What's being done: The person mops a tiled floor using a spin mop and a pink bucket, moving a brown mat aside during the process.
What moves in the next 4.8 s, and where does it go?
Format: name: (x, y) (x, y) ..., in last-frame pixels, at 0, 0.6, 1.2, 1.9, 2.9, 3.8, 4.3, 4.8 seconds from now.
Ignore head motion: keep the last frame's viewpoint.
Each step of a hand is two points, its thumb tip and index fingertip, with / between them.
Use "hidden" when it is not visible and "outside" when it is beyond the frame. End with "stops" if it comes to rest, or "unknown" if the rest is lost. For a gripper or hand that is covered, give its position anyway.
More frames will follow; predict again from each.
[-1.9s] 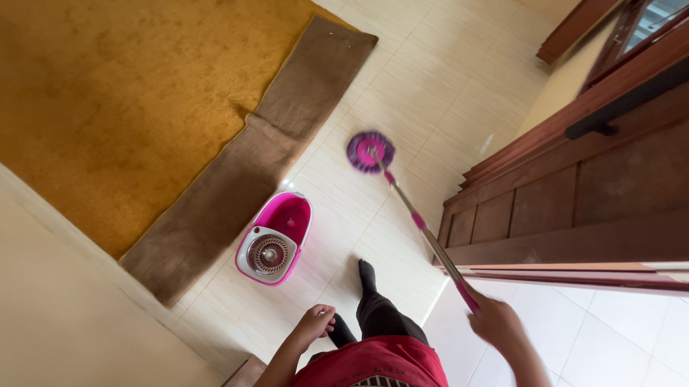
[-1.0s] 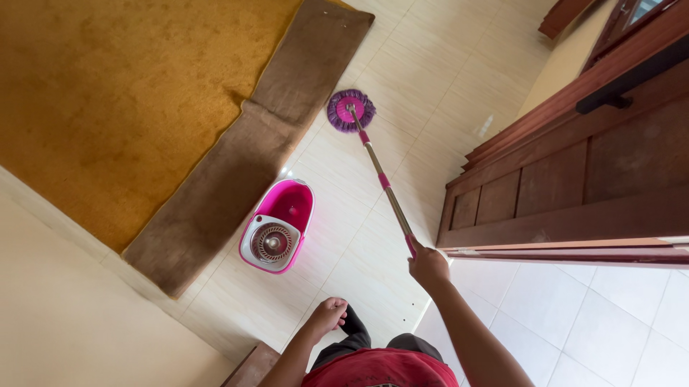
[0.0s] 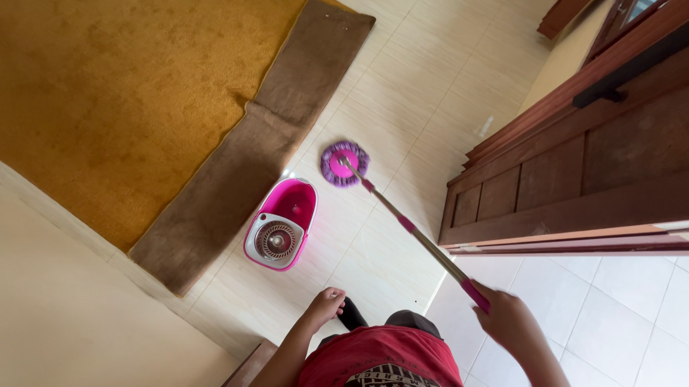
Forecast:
pink and purple spin mop: (405, 223) (381, 200) (380, 226) (408, 267) (455, 261) (511, 354) (515, 345) (512, 318)
left hand: (343, 293)/(344, 295) (338, 301)/(338, 304) (355, 291)/(353, 273) (449, 344)/(454, 323) (424, 358)/(411, 321) outside/(497, 372) outside/(499, 361) (523, 371)/(492, 331)
right hand: (473, 308)/(471, 280) (422, 282)/(421, 250) (439, 319)/(430, 288) (474, 385)/(462, 344) (480, 356)/(483, 326) outside outside outside

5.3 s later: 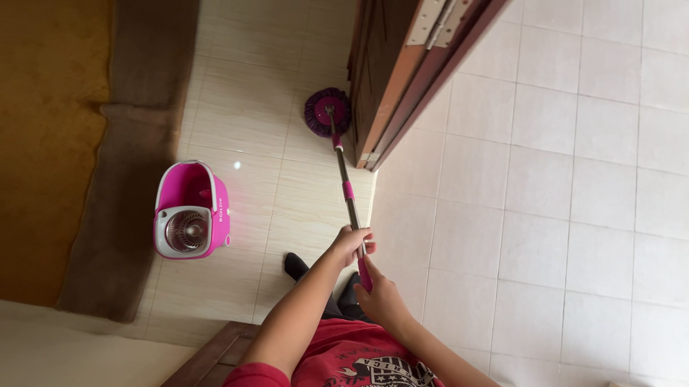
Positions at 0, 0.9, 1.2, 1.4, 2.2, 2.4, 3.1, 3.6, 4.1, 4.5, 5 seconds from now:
pink and purple spin mop: (348, 190) (293, 180) (254, 164) (249, 172) (286, 208) (288, 162) (214, 177) (192, 190) (250, 163) (197, 186) (220, 179)
left hand: (370, 225)/(364, 229) (321, 240)/(338, 247) (261, 219)/(270, 230) (270, 239)/(263, 244) (291, 295)/(281, 295) (290, 233)/(281, 238) (169, 259)/(170, 224) (140, 274)/(153, 247) (227, 238)/(220, 214) (146, 270)/(158, 242) (194, 257)/(204, 244)
right hand: (359, 288)/(369, 258) (315, 273)/(323, 236) (306, 274)/(309, 244) (346, 288)/(349, 268) (373, 294)/(374, 282) (381, 287)/(384, 277) (325, 296)/(336, 286) (332, 320)/(363, 310) (319, 314)/(345, 300) (305, 302)/(326, 288) (280, 270)/(294, 256)

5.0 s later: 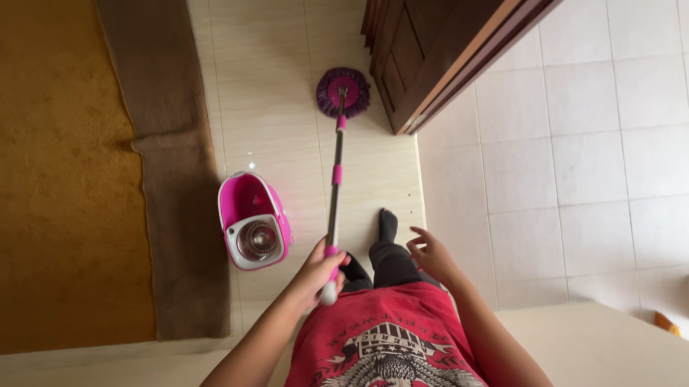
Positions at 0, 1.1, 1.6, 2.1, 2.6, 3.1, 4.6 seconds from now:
pink and purple spin mop: (337, 174) (381, 110) (386, 102) (377, 108) (363, 99) (364, 103) (427, 147)
left hand: (342, 253)/(340, 239) (388, 198)/(388, 200) (332, 229)/(334, 231) (302, 216)/(302, 214) (294, 227)/(292, 225) (305, 229)/(303, 226) (385, 270)/(378, 265)
right hand: (409, 245)/(412, 228) (401, 193)/(409, 169) (423, 174)/(432, 150) (419, 183)/(428, 160) (410, 169)/(413, 146) (406, 177)/(408, 155) (493, 229)/(491, 204)

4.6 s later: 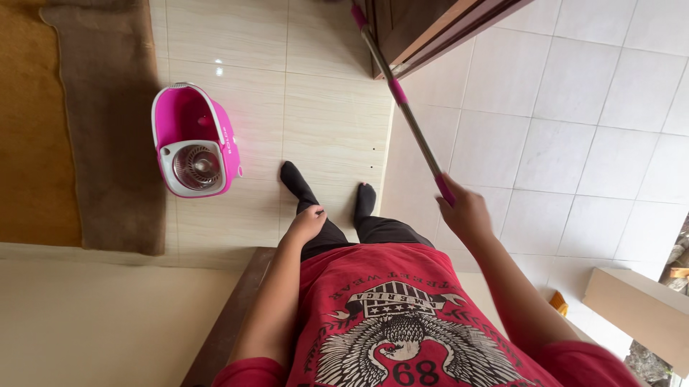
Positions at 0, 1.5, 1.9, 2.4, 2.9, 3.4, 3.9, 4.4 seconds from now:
pink and purple spin mop: (396, 90) (386, 132) (314, 50) outside (378, 114) (329, 51) outside (335, 60)
left hand: (325, 213)/(321, 207) (315, 199)/(310, 195) (300, 199)/(296, 195) (269, 210)/(267, 209) (318, 188)/(313, 184) (308, 184)/(304, 182) (252, 189)/(252, 189) (311, 176)/(309, 174)
right hand: (438, 197)/(444, 171) (474, 225)/(472, 196) (379, 139)/(377, 108) (338, 88)/(331, 58) (474, 189)/(471, 166) (418, 120)/(419, 96) (300, 65)/(301, 38) (431, 133)/(427, 107)

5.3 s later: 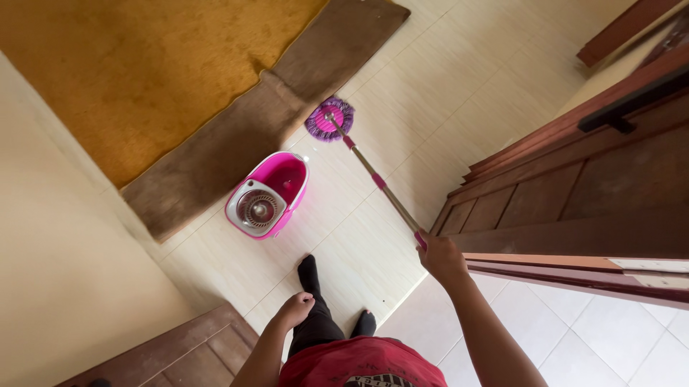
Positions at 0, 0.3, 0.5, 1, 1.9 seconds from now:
pink and purple spin mop: (378, 181) (383, 204) (408, 246) (424, 286) (436, 289)
left hand: (313, 299)/(309, 296) (325, 303)/(321, 299) (351, 305)/(347, 300) (428, 317)/(425, 299) (478, 385)/(489, 357)
right hand: (417, 248)/(421, 232) (427, 279)/(431, 256) (473, 339)/(472, 313) outside/(484, 379) outside/(491, 380)

